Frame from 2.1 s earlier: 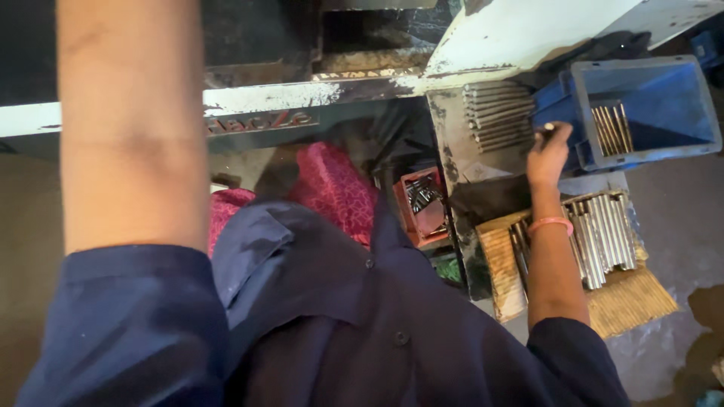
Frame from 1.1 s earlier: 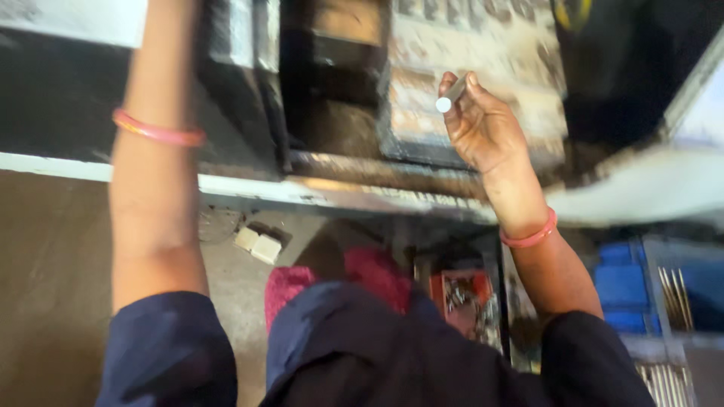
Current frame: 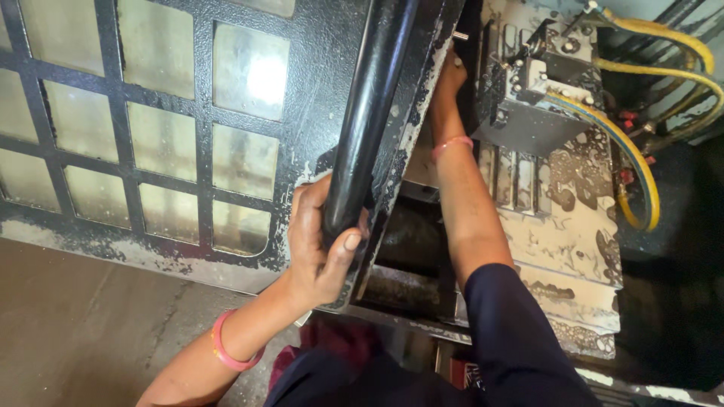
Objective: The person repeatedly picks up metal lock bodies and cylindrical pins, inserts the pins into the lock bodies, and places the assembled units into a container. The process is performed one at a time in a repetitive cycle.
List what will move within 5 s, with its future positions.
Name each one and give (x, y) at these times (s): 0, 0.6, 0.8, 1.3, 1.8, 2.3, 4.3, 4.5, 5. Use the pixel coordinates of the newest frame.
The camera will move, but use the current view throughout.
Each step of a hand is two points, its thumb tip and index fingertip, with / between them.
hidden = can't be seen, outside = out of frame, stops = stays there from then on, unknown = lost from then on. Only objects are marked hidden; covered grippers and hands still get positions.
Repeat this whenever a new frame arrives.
dull steel rod: hidden hidden hidden (441, 22) (453, 28) (464, 34) hidden (451, 27) (444, 27)
steel rod with shiny machined end: (459, 36) (487, 23) (490, 21) (497, 13) (479, 39) (483, 50) hidden (453, 57) (448, 53)
sliding machine door with window grid and black handle: (215, 136) (239, 132) (238, 137) (223, 140) (216, 152) (227, 152) (292, 238) (274, 238) (245, 219)
left hand: (357, 230)/(342, 175) (349, 223)/(334, 167) (342, 224)/(327, 169) (328, 227)/(312, 174) (347, 222)/(331, 169) (338, 217)/(324, 164) (339, 192)/(337, 166) (335, 217)/(311, 169) (312, 217)/(299, 165)
right hand: (453, 39)/(440, 42) (509, 28)/(491, 15) (530, 3)/(502, 6) (511, 2)/(484, 8) (455, 28)/(480, 32) (461, 42)/(482, 45) (411, 53)/(448, 30) (416, 42)/(455, 22) (420, 55)/(462, 32)

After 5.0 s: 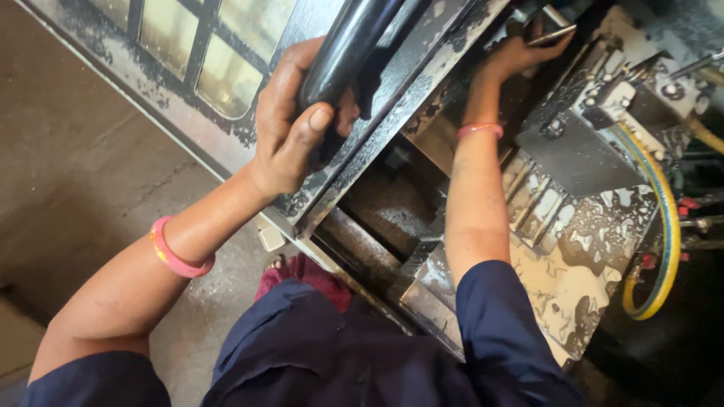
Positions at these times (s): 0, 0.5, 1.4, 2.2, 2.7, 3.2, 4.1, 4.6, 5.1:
steel rod with shiny machined end: (551, 36) (556, 48) (553, 41) hidden hidden hidden hidden (457, 393) outside
sliding machine door with window grid and black handle: (249, 74) (266, 8) outside (210, 57) (291, 140) (335, 185) (309, 231) (284, 273) (284, 273)
left hand: (324, 111)/(338, 49) (332, 133)/(344, 67) (331, 123)/(335, 70) (366, 46)/outside unknown
right hand: (513, 35)/(571, 31) (537, 27)/(568, 39) (528, 30)/(557, 35) (552, 65)/(551, 77) outside unknown

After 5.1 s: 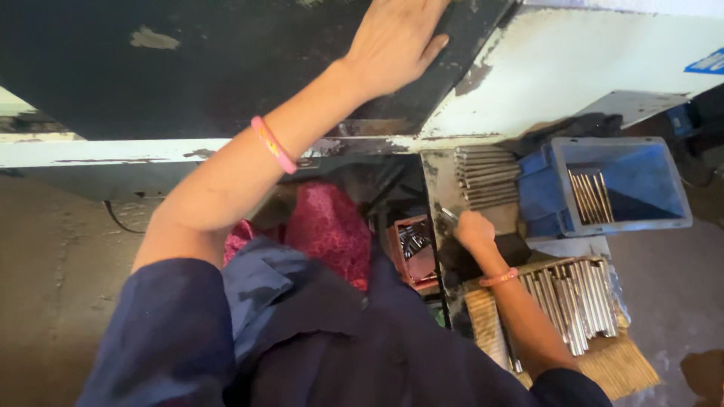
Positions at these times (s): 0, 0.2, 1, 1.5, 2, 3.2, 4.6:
steel rod with shiny machined end: (451, 217) (459, 212) (440, 153) (409, 89) (395, 78) (493, 121) hidden
small slotted metal gauge block: hidden hidden hidden (337, 100) (342, 86) (394, 161) hidden
right hand: (460, 226)/(465, 224) (462, 225)/(469, 223) (431, 176)/(440, 164) (403, 98)/(407, 101) (398, 88)/(397, 96) (499, 133)/(484, 138) (613, 185)/(612, 177)

